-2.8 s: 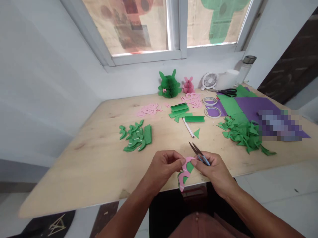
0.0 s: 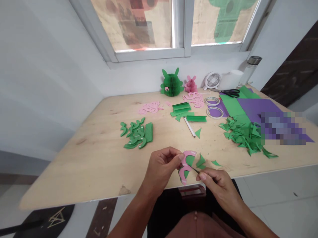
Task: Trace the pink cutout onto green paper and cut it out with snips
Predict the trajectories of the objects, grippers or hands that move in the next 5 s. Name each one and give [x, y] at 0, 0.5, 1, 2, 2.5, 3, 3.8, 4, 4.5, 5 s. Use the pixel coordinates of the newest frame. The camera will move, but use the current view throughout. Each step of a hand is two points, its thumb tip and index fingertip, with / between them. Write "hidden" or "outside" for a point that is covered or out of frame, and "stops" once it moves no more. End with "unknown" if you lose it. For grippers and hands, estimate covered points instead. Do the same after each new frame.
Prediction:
pink cutout on green paper: [185, 167] [187, 167] [188, 167] [190, 167] [190, 166] [190, 166] [192, 165] [193, 165] stops
left hand: [186, 155]/[184, 161] [187, 155]/[185, 162] [187, 153]/[186, 160] [188, 155]/[187, 161] [189, 155]/[188, 161] [189, 154]/[188, 160] [191, 152]/[189, 157] stops
right hand: [199, 173]/[199, 188] [199, 173]/[199, 186] [200, 171]/[200, 185] [200, 172]/[198, 184] [201, 171]/[197, 183] [200, 171]/[198, 183] stops

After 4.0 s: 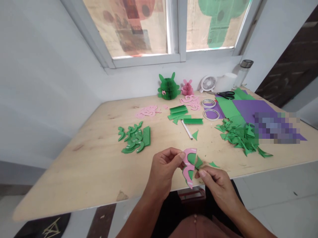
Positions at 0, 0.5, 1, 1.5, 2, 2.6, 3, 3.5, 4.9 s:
pink cutout on green paper: [189, 167] [190, 167] [190, 166] [192, 164] [194, 165] [194, 163] [194, 163] [194, 163] [194, 161]
right hand: [200, 170]/[196, 182] [199, 170]/[195, 183] [199, 170]/[197, 183] [199, 168]/[202, 185] [199, 167]/[199, 183] [198, 166]/[191, 175] [198, 166]/[190, 176] [197, 166]/[189, 173] [195, 165]/[187, 170]

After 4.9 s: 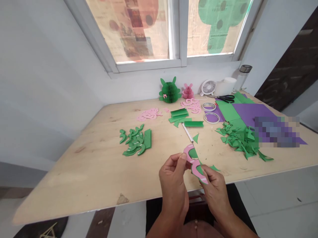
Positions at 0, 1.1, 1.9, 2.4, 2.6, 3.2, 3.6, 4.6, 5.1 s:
pink cutout on green paper: [195, 163] [194, 163] [194, 163] [195, 162] [191, 160] [194, 175] [194, 177] [193, 180] [191, 184]
blue-handled snips: [202, 170] [201, 170] [201, 169] [201, 169] [200, 169] [205, 158] [205, 159] stops
left hand: [187, 154]/[188, 158] [186, 154]/[187, 158] [186, 155]/[187, 159] [186, 154]/[188, 158] [183, 153]/[184, 157] [192, 161]/[191, 167] [192, 162]/[191, 167] [194, 162]/[193, 168] [197, 167]/[194, 173]
right hand: [196, 168]/[188, 173] [195, 167]/[186, 170] [193, 169]/[186, 172] [193, 170]/[187, 174] [196, 170]/[188, 175] [197, 161]/[196, 168] [196, 162]/[197, 170] [196, 166]/[202, 175] [197, 165]/[199, 171]

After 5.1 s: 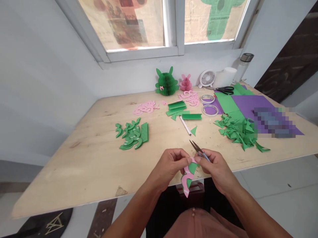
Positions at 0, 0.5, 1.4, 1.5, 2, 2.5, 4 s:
pink cutout on green paper: [188, 176] [190, 164] [184, 159] [184, 159] [179, 156] [173, 153] [174, 154]
blue-handled snips: [200, 151] [208, 147] [208, 149] [208, 149] [204, 151] [191, 165] [191, 161]
left hand: [195, 160]/[191, 165] [189, 163]/[189, 161] [190, 159]/[189, 166] [190, 158]/[189, 165] [185, 155]/[184, 160] [179, 153]/[176, 157] [181, 152]/[181, 156]
right hand: [194, 157]/[197, 163] [199, 151]/[202, 157] [197, 151]/[202, 159] [197, 151]/[202, 159] [202, 154]/[199, 161] [195, 167]/[189, 177] [193, 163]/[188, 171]

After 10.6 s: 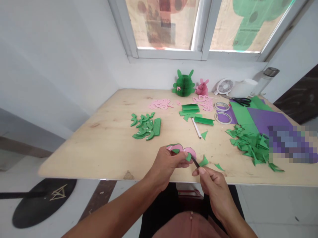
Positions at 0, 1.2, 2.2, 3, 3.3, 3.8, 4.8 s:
pink cutout on green paper: [182, 151] [185, 157] [194, 155] [187, 156] [187, 155] [187, 155] [192, 161]
blue-handled snips: [197, 165] [207, 162] [212, 156] [208, 165] [203, 169] [201, 168] [209, 163]
left hand: [191, 153]/[189, 158] [193, 160]/[189, 164] [193, 162]/[192, 160] [195, 156]/[192, 160] [195, 156]/[192, 158] [194, 156]/[193, 160] [200, 164]/[199, 168]
right hand: [199, 169]/[193, 178] [203, 167]/[199, 169] [203, 159]/[204, 165] [212, 164]/[203, 174] [206, 169]/[200, 182] [205, 168]/[199, 182] [199, 166]/[199, 172]

